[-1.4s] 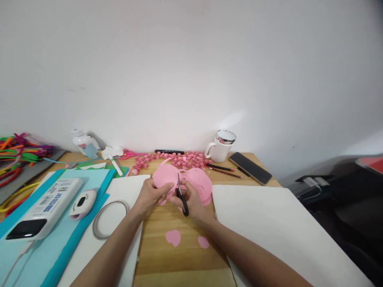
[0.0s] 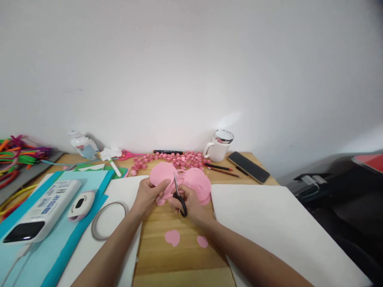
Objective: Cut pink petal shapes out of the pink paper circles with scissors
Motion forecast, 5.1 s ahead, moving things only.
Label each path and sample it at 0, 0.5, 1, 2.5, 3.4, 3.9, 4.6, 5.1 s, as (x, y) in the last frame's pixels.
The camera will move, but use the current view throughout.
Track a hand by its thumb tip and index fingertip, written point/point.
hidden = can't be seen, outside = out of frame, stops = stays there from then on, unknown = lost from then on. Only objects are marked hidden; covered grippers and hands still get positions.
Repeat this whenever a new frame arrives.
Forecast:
left hand: (171, 181)/(159, 197) (173, 184)/(161, 197) (172, 180)/(162, 196) (171, 180)/(164, 190) (172, 182)/(161, 192) (169, 178)/(159, 189) (174, 184)/(167, 194) (174, 184)/(166, 193)
right hand: (167, 200)/(174, 197) (167, 201)/(175, 190) (169, 197)/(174, 190) (169, 197)/(174, 189) (168, 199)/(179, 191) (169, 197)/(174, 190) (165, 202)/(177, 195) (166, 200)/(174, 195)

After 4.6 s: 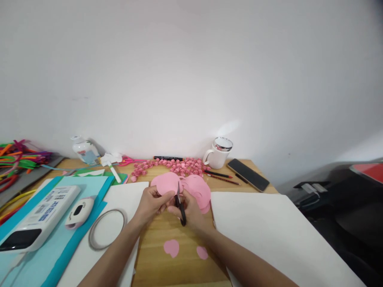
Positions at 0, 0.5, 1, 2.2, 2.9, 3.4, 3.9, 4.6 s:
right hand: (166, 210)/(178, 203) (167, 208)/(175, 203) (168, 205)/(174, 203) (169, 206)/(175, 194) (167, 210)/(175, 197) (169, 207)/(176, 195) (170, 205)/(176, 195) (165, 211)/(171, 199)

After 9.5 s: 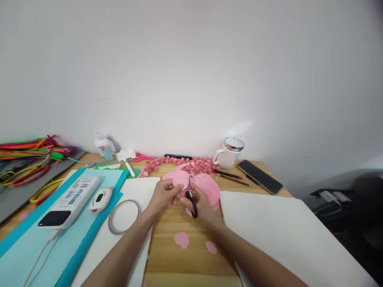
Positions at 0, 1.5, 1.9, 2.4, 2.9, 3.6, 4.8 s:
left hand: (185, 185)/(178, 194) (183, 181)/(175, 191) (185, 186)/(176, 194) (184, 184)/(177, 194) (182, 181)/(175, 193) (184, 185)/(175, 193) (180, 179)/(176, 186)

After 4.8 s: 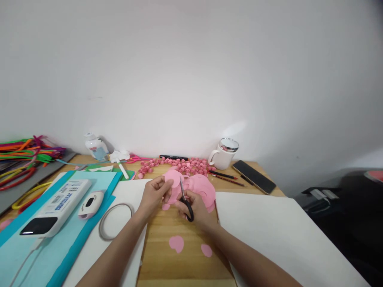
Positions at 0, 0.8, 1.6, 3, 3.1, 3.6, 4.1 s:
left hand: (174, 182)/(170, 189) (180, 189)/(175, 195) (177, 184)/(170, 192) (179, 188)/(170, 195) (178, 186)/(170, 194) (179, 187)/(172, 197) (180, 190)/(173, 197)

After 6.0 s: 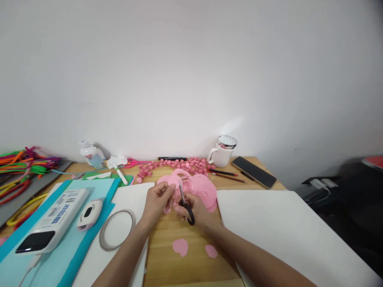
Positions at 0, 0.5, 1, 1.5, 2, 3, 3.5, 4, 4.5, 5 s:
black-handled scissors: (184, 203) (186, 202) (185, 200) (184, 201) (186, 200) (184, 203) (186, 201) (184, 202) (185, 201) (201, 188)
pink paper circle: (174, 183) (178, 184) (175, 181) (174, 182) (178, 185) (175, 184) (178, 185) (173, 181) (176, 183) (192, 208)
left hand: (177, 185)/(172, 198) (180, 187)/(173, 200) (175, 184)/(172, 195) (177, 185)/(172, 199) (180, 189)/(175, 202) (178, 187)/(173, 197) (180, 188)/(173, 201) (171, 183)/(171, 190) (177, 186)/(172, 201) (163, 178)/(163, 190)
right hand: (173, 208)/(177, 205) (174, 207)/(179, 202) (174, 205)/(180, 206) (173, 207)/(179, 207) (174, 208)/(179, 201) (172, 210)/(178, 208) (174, 209)/(179, 203) (173, 209)/(180, 208) (173, 208)/(178, 205) (191, 186)/(195, 187)

